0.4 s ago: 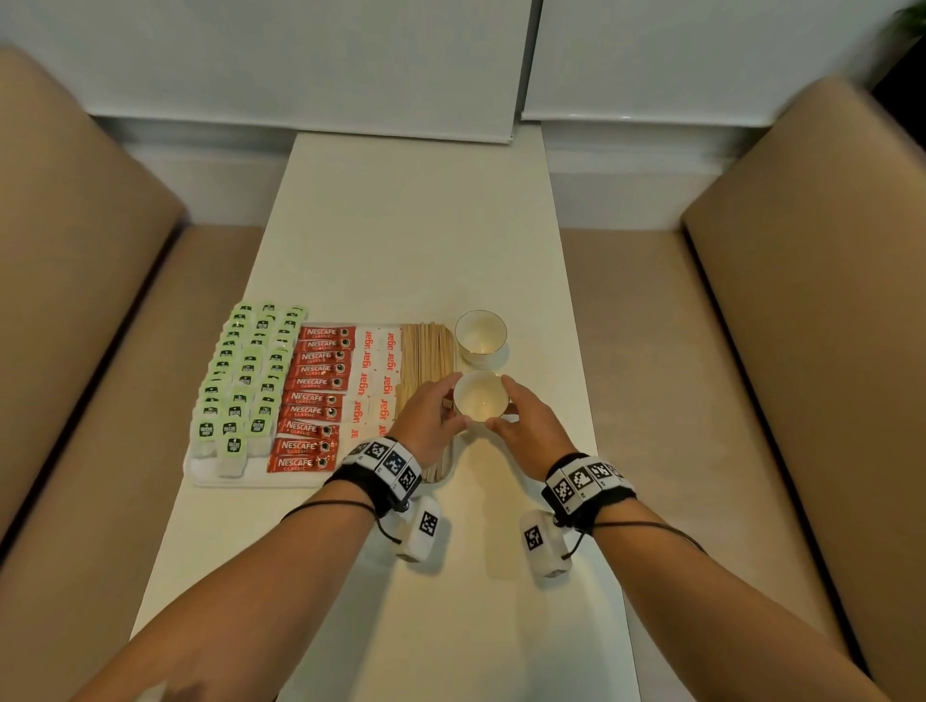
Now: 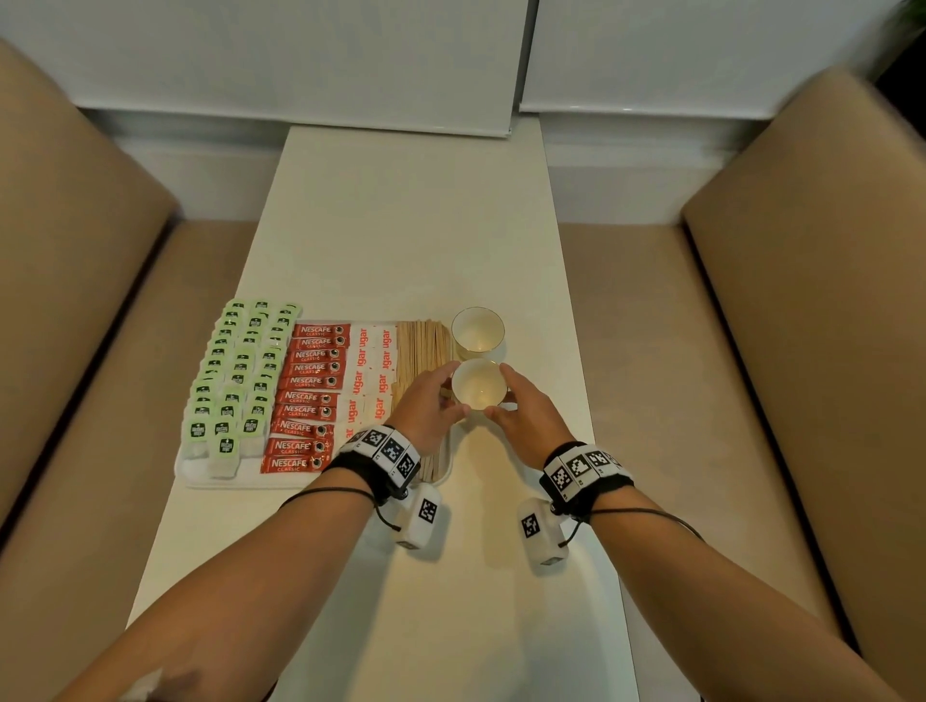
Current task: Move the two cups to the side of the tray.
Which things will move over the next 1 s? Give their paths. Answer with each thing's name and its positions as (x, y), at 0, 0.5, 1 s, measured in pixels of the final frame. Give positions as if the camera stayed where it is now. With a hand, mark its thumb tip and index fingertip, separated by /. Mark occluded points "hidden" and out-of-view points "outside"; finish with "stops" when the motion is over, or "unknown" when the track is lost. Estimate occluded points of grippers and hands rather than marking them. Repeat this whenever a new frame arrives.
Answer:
left hand: (472, 409)/(474, 367) (470, 404)/(476, 367) (472, 406)/(456, 356)

